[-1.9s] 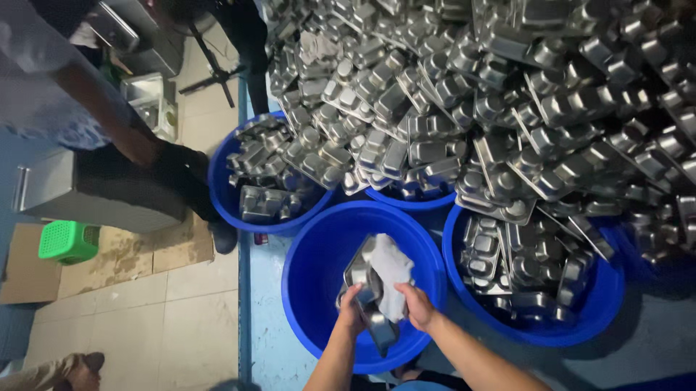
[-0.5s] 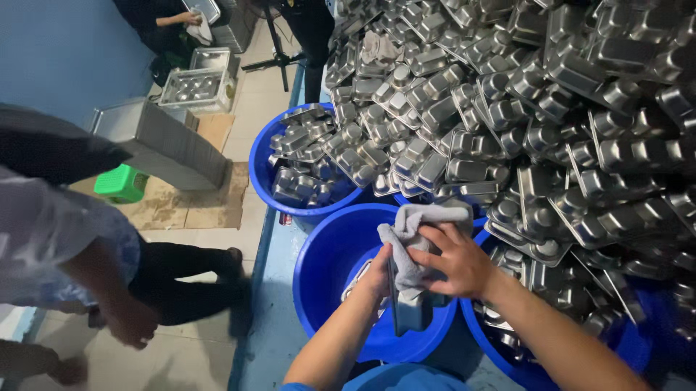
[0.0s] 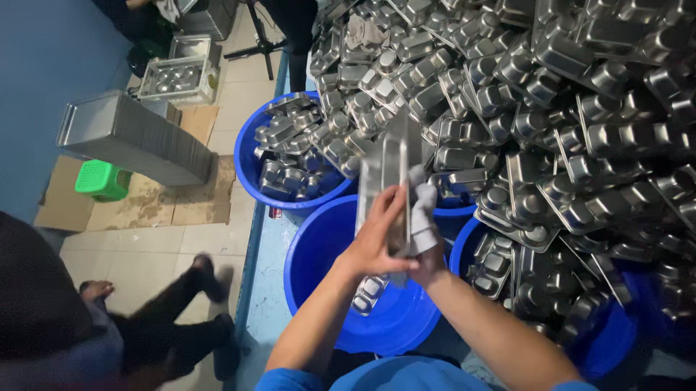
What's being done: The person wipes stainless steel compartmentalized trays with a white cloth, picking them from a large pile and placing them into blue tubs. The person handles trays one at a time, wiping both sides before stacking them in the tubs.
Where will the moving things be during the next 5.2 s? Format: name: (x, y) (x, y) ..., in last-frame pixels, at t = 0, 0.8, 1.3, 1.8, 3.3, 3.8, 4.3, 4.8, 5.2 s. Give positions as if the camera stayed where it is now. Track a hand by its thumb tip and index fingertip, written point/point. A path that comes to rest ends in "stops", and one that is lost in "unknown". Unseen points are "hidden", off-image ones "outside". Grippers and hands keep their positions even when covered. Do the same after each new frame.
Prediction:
white cloth: (422, 215) (340, 257) (369, 250) (424, 197) (378, 263) (489, 112) (503, 49) (526, 72) (482, 113)
steel compartment tray: (389, 185) (341, 192) (341, 205) (334, 217) (391, 150) (477, 99) (459, 69) (478, 68) (458, 56)
left hand: (415, 273)/(399, 189) (304, 213)/(332, 190) (299, 240)/(332, 203) (273, 238)/(313, 204) (351, 176)/(371, 147) (447, 125)/(451, 115) (441, 79)/(433, 56) (457, 75)/(444, 51) (444, 70)/(425, 54)
right hand: (420, 214)/(407, 192) (333, 281)/(351, 241) (351, 260)/(363, 220) (396, 223)/(433, 196) (432, 200)/(409, 193) (488, 111)/(492, 104) (491, 61)/(507, 48) (513, 78)/(530, 69) (484, 116)/(497, 111)

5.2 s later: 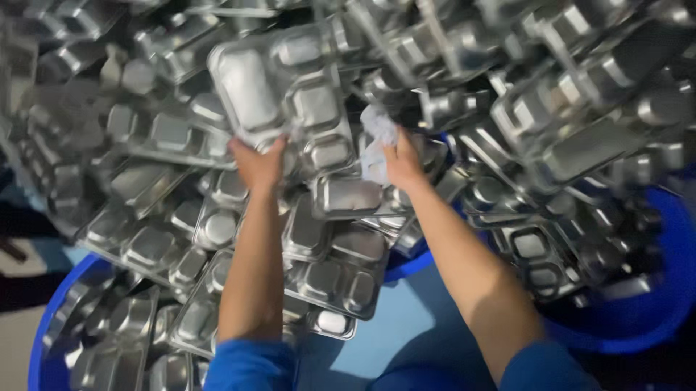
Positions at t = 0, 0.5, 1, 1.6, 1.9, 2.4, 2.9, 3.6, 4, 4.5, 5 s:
white cloth: (376, 141) (458, 213) (483, 200) (484, 202) (482, 204) (482, 207) (481, 205) (474, 208) (475, 209) (472, 211) (472, 213)
steel compartment tray: (283, 103) (379, 181) (401, 168) (407, 168) (405, 168) (409, 169) (405, 172) (407, 176) (408, 173) (405, 180) (399, 194)
steel compartment tray: hidden (462, 136) (482, 117) (490, 134) (493, 135) (492, 135) (492, 136) (485, 141) (485, 142) (483, 147) (474, 150)
left hand: (283, 137)/(237, 134) (387, 207)/(355, 217) (415, 186)/(380, 198) (420, 193)/(385, 196) (418, 194)/(384, 195) (420, 196)/(387, 195) (408, 195)/(386, 193) (412, 200)/(390, 198) (412, 196)/(390, 196) (407, 205)/(387, 202) (403, 218)/(384, 218)
right hand: (383, 144)/(390, 123) (497, 183)/(484, 177) (518, 185)/(517, 190) (514, 189)/(513, 188) (511, 190)/(511, 190) (511, 190)/(509, 190) (511, 188)/(510, 186) (503, 188)/(505, 189) (502, 190)/(501, 190) (501, 190)/(503, 190) (495, 191)/(494, 194)

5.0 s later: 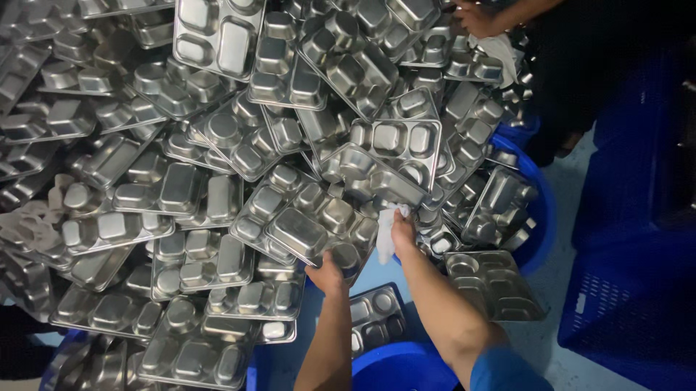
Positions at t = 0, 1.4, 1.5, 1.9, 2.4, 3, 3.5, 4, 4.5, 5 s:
white cloth: (388, 230) (384, 255) (384, 248) (404, 242) (395, 261) (374, 291) (395, 293) (399, 305) (415, 334) outside
steel compartment tray: (320, 230) (315, 230) (311, 229) (316, 228) (314, 231) (301, 237) (333, 239) (334, 253) (327, 292) (332, 330)
steel compartment tray: (373, 179) (370, 206) (369, 203) (380, 206) (354, 206) (340, 212) (332, 225) (328, 241) (320, 284) (323, 320)
round blue plastic tub: (402, 370) (402, 370) (402, 370) (402, 370) (402, 370) (402, 370) (402, 370) (402, 370) (402, 370) outside
left hand: (327, 249)/(314, 254) (329, 249)/(314, 255) (328, 251)/(313, 255) (328, 250)/(314, 257) (327, 243)/(323, 252) (342, 244)/(321, 249) (347, 262)/(327, 260) (350, 281)/(340, 271) (348, 317)/(338, 306) (351, 349)/(336, 343)
right hand: (398, 207)/(402, 210) (412, 223)/(383, 230) (421, 221)/(391, 221) (437, 212)/(417, 214) (400, 226)/(387, 235) (375, 264)/(378, 251) (384, 270)/(381, 257) (385, 284)/(379, 267) (389, 322)/(384, 309) (398, 365)/(402, 351)

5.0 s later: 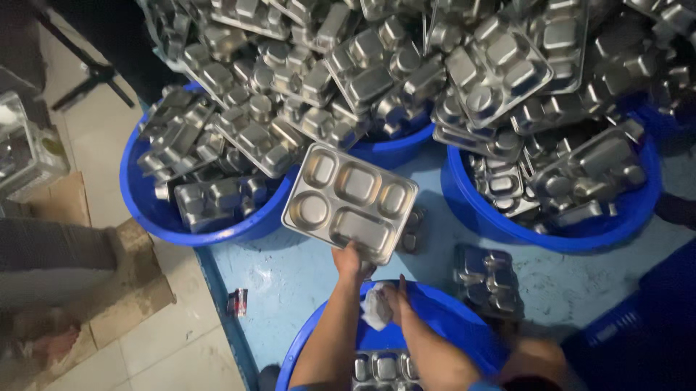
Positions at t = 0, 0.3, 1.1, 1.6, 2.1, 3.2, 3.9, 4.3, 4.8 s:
white cloth: (376, 306) (382, 259) (376, 305) (380, 307) (344, 280) (372, 381) outside outside (323, 367)
steel compartment tray: (350, 217) (340, 236) (309, 292) (308, 292) (319, 310) (285, 329) (252, 319) (268, 372) outside
steel compartment tray: (349, 203) (343, 183) (352, 249) (369, 285) outside stops
round blue plastic tub: (391, 348) (364, 333) stops
left hand: (355, 240)/(346, 229) (347, 234)/(336, 222) (315, 280)/(311, 276) (310, 299)/(311, 287) (301, 355)/(303, 323) outside (184, 383)/(191, 347) outside/(191, 385) outside
right hand: (382, 279)/(390, 274) (383, 220)/(381, 217) (379, 269)/(375, 269) (380, 285)/(382, 268) (324, 298)/(329, 254) (362, 337)/(358, 327) outside outside outside/(318, 334)

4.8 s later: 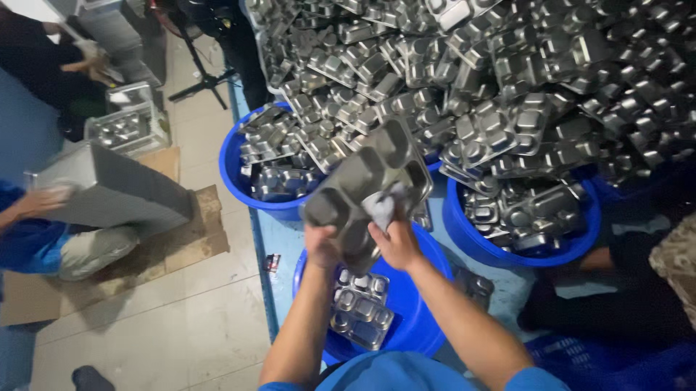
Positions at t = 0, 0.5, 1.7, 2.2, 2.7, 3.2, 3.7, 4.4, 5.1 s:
white cloth: (384, 206) (399, 223) (390, 229) (384, 267) (433, 296) (668, 367) outside outside (472, 320)
steel compartment tray: (368, 193) (371, 196) (411, 231) (416, 248) (470, 228) (540, 293) (618, 330) outside outside
left hand: (331, 228)/(324, 195) (329, 233)/(331, 198) (362, 251)/(363, 229) (370, 272)/(382, 238) (412, 264)/(420, 230) (502, 306)/(518, 285) (607, 345)/(623, 342) outside (461, 300)/(461, 299)
right hand: (372, 222)/(383, 194) (410, 208)/(408, 207) (386, 247)/(389, 222) (354, 309)/(366, 268) (414, 315)/(428, 287) (625, 364)/(647, 354) outside outside (497, 331)/(479, 311)

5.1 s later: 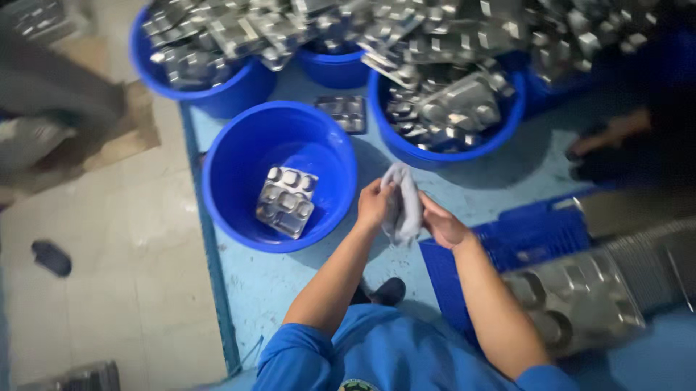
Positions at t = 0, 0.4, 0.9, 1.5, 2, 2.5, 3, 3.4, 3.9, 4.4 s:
white cloth: (401, 203) (319, 190) (279, 193) (252, 142) (309, 174) (319, 221) (322, 199) (299, 97) (271, 130) (318, 150)
steel compartment tray: (284, 209) (284, 209) (284, 209) (284, 209) (284, 209) (290, 159) (272, 137) (206, 70) (132, 42) (78, 41)
left hand: (392, 184)/(394, 184) (304, 195)/(306, 188) (248, 208)/(250, 191) (238, 136)/(246, 137) (296, 174)/(296, 170) (295, 184)/(289, 174) (266, 179)/(265, 175) (224, 157)/(230, 139) (242, 148)/(225, 115) (189, 125)/(213, 115)
right hand: (422, 210)/(409, 194) (329, 206)/(330, 185) (301, 198)/(301, 184) (267, 144)/(269, 144) (311, 178)/(313, 180) (321, 224)/(325, 226) (321, 204)/(329, 198) (274, 129)/(281, 111) (272, 111)/(266, 110) (313, 125)/(316, 122)

